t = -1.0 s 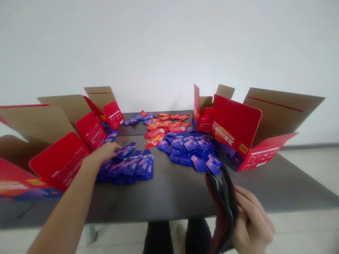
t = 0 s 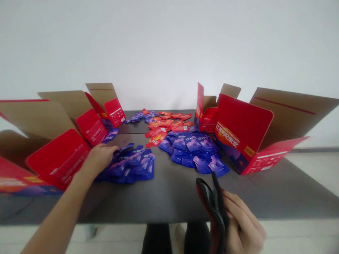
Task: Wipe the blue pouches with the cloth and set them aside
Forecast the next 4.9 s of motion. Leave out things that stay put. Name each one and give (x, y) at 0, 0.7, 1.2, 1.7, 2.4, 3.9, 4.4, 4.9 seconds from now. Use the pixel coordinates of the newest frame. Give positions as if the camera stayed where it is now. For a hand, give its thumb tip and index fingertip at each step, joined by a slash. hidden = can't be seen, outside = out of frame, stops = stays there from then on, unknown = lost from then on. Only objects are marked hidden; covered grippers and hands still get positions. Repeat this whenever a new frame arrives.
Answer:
brown and grey cloth: (216, 213) (225, 217) (226, 215) (228, 220) (231, 217) hidden hidden hidden
blue pouch: (111, 135) (111, 135) (111, 135) (111, 135) (111, 135) hidden (125, 127) (175, 154)
left hand: (114, 153)/(119, 150) (117, 154)/(123, 149) (134, 153)/(138, 153) (118, 167)/(126, 162) (117, 156)/(124, 150) unknown
right hand: (229, 209)/(217, 202) (241, 215)/(228, 208) (241, 220)/(228, 212) (244, 221)/(231, 213) (244, 220)/(232, 211) unknown

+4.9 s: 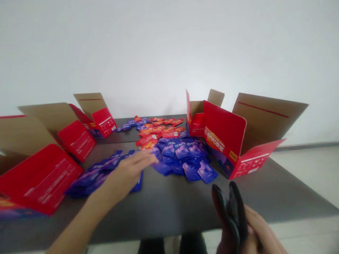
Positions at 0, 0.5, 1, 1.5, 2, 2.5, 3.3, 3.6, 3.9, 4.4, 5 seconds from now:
brown and grey cloth: hidden (220, 241) (200, 222) (195, 211) (199, 204) (201, 217) (198, 205) (201, 204) (199, 241) (189, 210) (193, 211)
blue pouch: (158, 164) (168, 205) (172, 188) (164, 207) (164, 205) (164, 210) (165, 205) (160, 195) (156, 202) (151, 202) (157, 206)
left hand: (142, 164)/(157, 159) (151, 209)/(165, 194) (161, 230)/(170, 226) (159, 230)/(169, 221) (160, 230)/(171, 218) (161, 232)/(170, 223) (163, 225)/(173, 219) (151, 210)/(151, 206) (151, 221)/(154, 207) (149, 229)/(162, 218) (154, 228)/(167, 220)

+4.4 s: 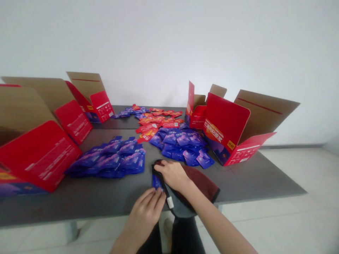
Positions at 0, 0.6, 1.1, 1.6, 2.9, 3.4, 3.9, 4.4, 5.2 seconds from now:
brown and grey cloth: (190, 189) (193, 190) (196, 197) (194, 178) (216, 189) (199, 211) (190, 193) (192, 193) (200, 187)
blue pouch: (157, 181) (162, 185) (168, 167) (162, 174) (168, 167) (159, 184) (152, 184) (155, 186) (91, 160)
left hand: (156, 203)/(165, 195) (159, 203)/(171, 197) (162, 202)/(169, 201) (156, 183)/(156, 182) (167, 183)/(169, 181) (147, 199)/(152, 186) (148, 197)/(158, 192) (153, 197)/(159, 194) (85, 157)/(86, 153)
right hand: (160, 171)/(157, 171) (163, 173)/(159, 174) (164, 181)/(161, 181) (192, 152)/(185, 153) (228, 169)/(219, 167) (179, 174)/(173, 175) (160, 176)/(156, 175) (161, 179)/(158, 179) (200, 182)/(190, 178)

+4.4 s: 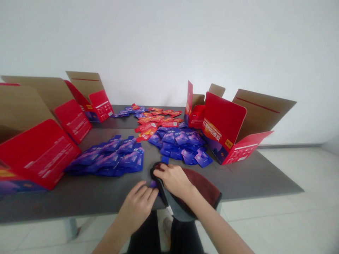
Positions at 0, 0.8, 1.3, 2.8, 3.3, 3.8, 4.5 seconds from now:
brown and grey cloth: (191, 190) (198, 184) (195, 190) hidden hidden (197, 178) (202, 197)
blue pouch: (154, 183) (91, 157) hidden hidden hidden hidden hidden
blue pouch: hidden hidden hidden hidden (136, 110) (159, 125) (169, 177)
left hand: (151, 194)/(158, 191) (85, 155)/(86, 150) (73, 149)/(75, 140) unknown
right hand: (160, 177)/(156, 177) (198, 179)/(188, 175) (206, 185)/(196, 179) unknown

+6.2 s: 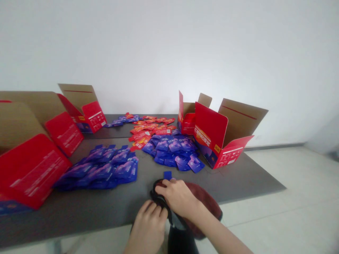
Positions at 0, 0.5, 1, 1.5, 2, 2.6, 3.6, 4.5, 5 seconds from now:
brown and grey cloth: (192, 207) (188, 201) (189, 193) (187, 200) (188, 180) (177, 204) (181, 188) (182, 179) (187, 203)
blue pouch: (167, 176) (161, 198) (164, 197) (166, 174) (152, 183) (147, 172) (156, 196) (155, 183) (152, 194)
left hand: (158, 219)/(165, 218) (159, 216)/(166, 214) (162, 216)/(170, 210) (160, 218)/(167, 217) (143, 197)/(145, 196) (141, 208)/(149, 205) (148, 208)/(161, 203) (143, 190)/(146, 188) (149, 205)/(157, 199)
right hand: (162, 196)/(159, 196) (164, 174)/(161, 175) (160, 176)/(158, 176) (158, 189)/(155, 191) (192, 154)/(185, 154) (150, 190)/(146, 191) (154, 172)/(151, 172) (187, 154)/(179, 153) (160, 186)/(157, 187)

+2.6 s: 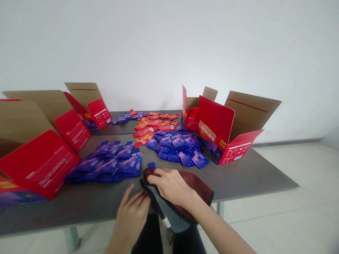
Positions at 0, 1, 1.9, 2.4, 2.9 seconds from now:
brown and grey cloth: (181, 198) (185, 182) (185, 173) (191, 197) (190, 195)
blue pouch: (151, 167) (160, 189) (159, 177) (157, 187) (166, 166)
left hand: (146, 200)/(154, 198) (153, 200)/(165, 196) (148, 184)/(151, 181) (153, 197)/(161, 192) (158, 199)/(163, 199)
right hand: (154, 183)/(150, 184) (159, 166)/(155, 167) (191, 148)/(183, 148) (165, 179)/(161, 181) (161, 181)/(157, 181)

